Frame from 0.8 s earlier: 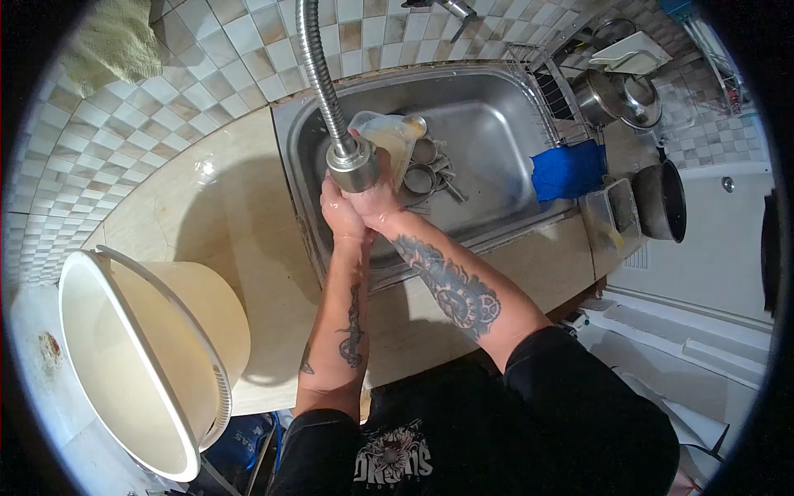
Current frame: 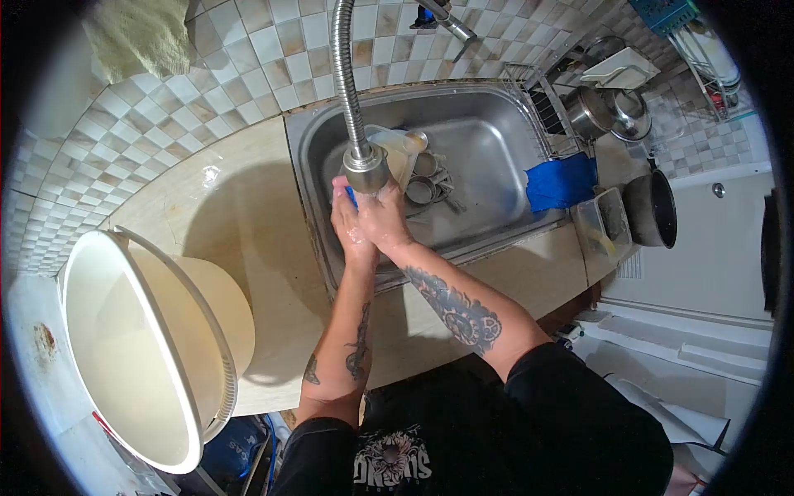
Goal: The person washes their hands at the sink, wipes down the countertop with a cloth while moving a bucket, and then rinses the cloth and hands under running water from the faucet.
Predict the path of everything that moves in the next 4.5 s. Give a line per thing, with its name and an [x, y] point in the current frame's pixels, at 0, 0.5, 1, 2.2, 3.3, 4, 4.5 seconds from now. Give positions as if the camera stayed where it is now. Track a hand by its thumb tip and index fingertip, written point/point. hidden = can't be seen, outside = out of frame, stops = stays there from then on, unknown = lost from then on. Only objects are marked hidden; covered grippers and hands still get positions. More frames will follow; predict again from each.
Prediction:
small blue cloth: [351, 196] [363, 223] [285, 116] [389, 186] [359, 211] [280, 182] [251, 143]
left hand: [336, 191]/[356, 184] [340, 201]/[356, 199] [294, 132]/[281, 119] [375, 182]/[372, 180] [342, 193]/[361, 194] [244, 184]/[252, 188] [372, 192]/[378, 182]
right hand: [352, 179]/[344, 180] [361, 180]/[363, 206] [432, 184]/[407, 179] [424, 222]/[424, 203] [364, 186]/[360, 169] [346, 184]/[339, 193] [380, 183]/[391, 154]

